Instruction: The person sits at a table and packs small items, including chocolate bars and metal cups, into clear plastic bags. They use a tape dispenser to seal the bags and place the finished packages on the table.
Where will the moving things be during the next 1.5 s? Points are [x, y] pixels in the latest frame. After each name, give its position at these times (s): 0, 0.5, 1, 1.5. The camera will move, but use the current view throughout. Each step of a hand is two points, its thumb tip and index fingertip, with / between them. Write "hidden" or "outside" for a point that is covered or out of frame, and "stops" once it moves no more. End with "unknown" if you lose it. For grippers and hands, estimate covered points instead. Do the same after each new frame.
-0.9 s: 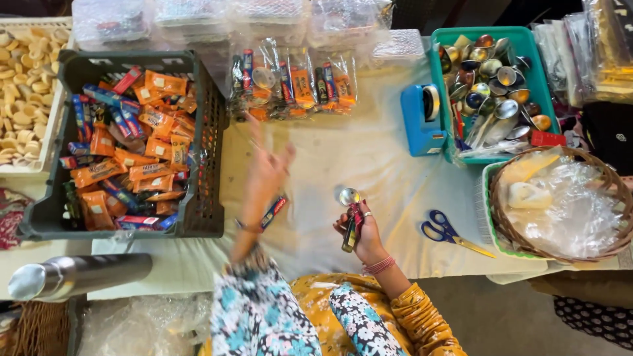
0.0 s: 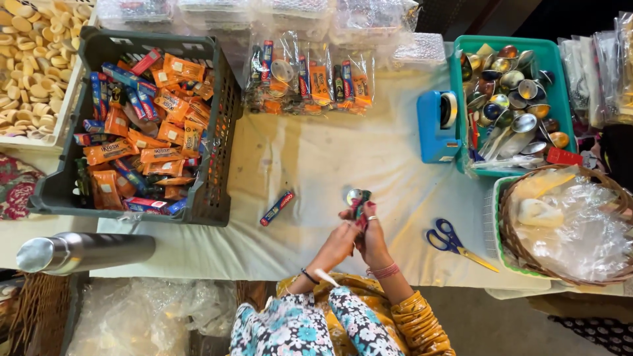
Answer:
left hand: [357, 221]/[357, 237] [351, 222]/[355, 238] [350, 225]/[353, 239] [341, 226]/[350, 241]
right hand: [374, 203]/[355, 207] [363, 207]/[348, 213] [361, 204]/[343, 210] [361, 203]/[342, 207]

